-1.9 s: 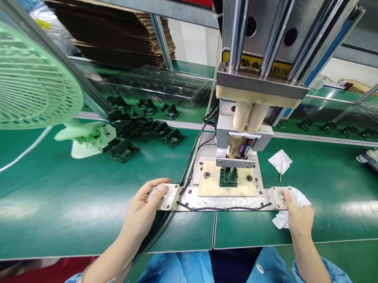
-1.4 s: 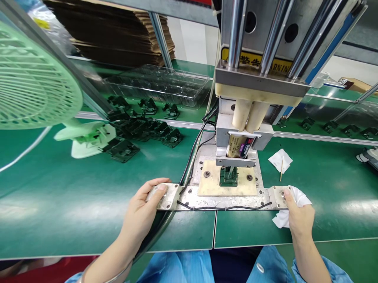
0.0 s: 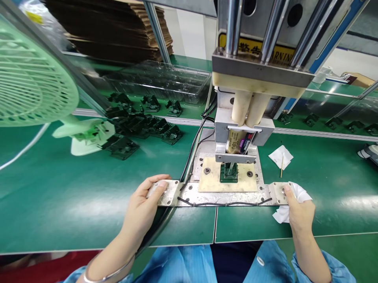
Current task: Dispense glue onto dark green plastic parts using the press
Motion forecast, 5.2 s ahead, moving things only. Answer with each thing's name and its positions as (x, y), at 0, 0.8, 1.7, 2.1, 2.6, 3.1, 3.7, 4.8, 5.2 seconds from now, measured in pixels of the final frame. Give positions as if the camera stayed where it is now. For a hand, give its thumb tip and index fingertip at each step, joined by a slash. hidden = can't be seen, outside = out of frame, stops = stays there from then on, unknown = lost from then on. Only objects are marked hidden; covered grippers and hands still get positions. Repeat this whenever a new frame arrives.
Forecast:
white wiping cloth: (295, 200) (295, 199) (294, 199) (281, 251) (255, 280) (247, 272) (305, 212) hidden (295, 204)
dark green plastic part: (229, 172) (229, 172) (221, 201) (222, 234) (236, 252) (235, 243) (207, 210) hidden hidden
left hand: (168, 181)/(168, 178) (199, 183)/(192, 162) (231, 189)/(219, 195) (217, 259)/(212, 219) outside/(228, 245) (230, 272)/(227, 232) (197, 232)/(194, 205) unknown
right hand: (285, 185)/(286, 185) (284, 185)/(286, 187) (284, 184)/(285, 183) (266, 242)/(267, 238) (242, 272)/(234, 273) (240, 265)/outside (292, 201)/(298, 201) unknown

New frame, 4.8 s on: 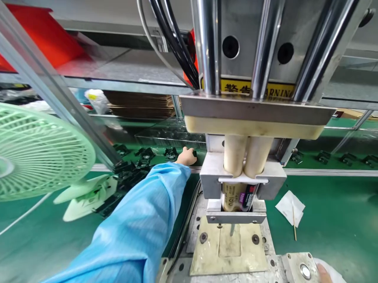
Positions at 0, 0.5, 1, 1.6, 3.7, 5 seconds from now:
white wiping cloth: hidden outside outside outside (330, 279) (329, 279)
dark green plastic part: hidden hidden (233, 258) (233, 239) stops

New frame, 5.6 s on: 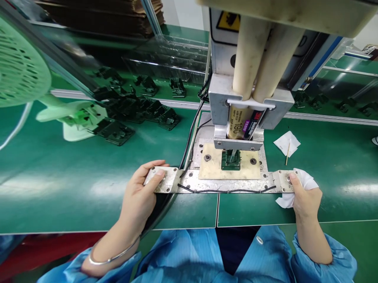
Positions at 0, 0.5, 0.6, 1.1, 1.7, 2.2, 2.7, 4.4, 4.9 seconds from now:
white wiping cloth: (300, 186) (300, 186) (300, 185) (299, 184) (278, 274) outside (296, 225) hidden hidden
dark green plastic part: (231, 160) (231, 160) (231, 160) (230, 164) (211, 282) outside (207, 242) hidden hidden
left hand: (166, 168)/(164, 163) (176, 167)/(168, 153) (199, 170)/(190, 144) (233, 164)/(227, 151) (233, 234)/(243, 259) (245, 267)/(230, 279) (201, 274)/(213, 195) unknown
right hand: (289, 173)/(293, 172) (289, 173)/(292, 172) (289, 173)/(292, 172) (289, 172)/(290, 172) outside/(276, 278) unknown

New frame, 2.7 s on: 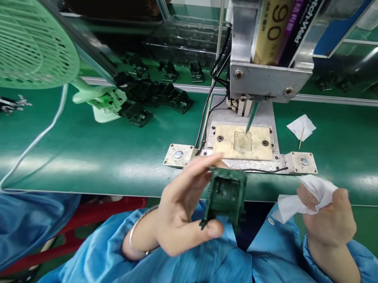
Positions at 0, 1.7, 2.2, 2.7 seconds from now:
white wiping cloth: (307, 198) hidden hidden (309, 178)

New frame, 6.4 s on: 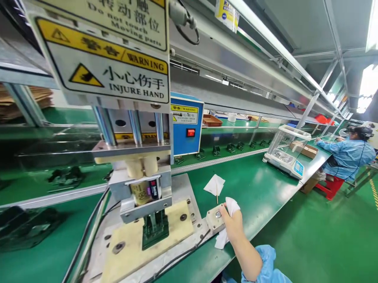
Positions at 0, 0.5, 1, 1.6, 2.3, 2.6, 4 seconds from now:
white wiping cloth: (229, 216) (235, 216) (236, 214) (236, 215) (236, 217) (236, 217) outside
dark green plastic part: (155, 229) (155, 229) (155, 229) (155, 229) (156, 230) hidden outside
right hand: (221, 207)/(222, 206) (225, 209)/(229, 205) (224, 211)/(232, 206) (224, 210)/(231, 210) (223, 212)/(230, 211) (222, 211)/(230, 209) outside

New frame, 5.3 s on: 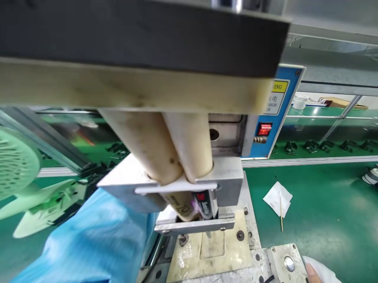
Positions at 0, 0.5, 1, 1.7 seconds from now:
dark green plastic part: hidden hidden (204, 278) (215, 237)

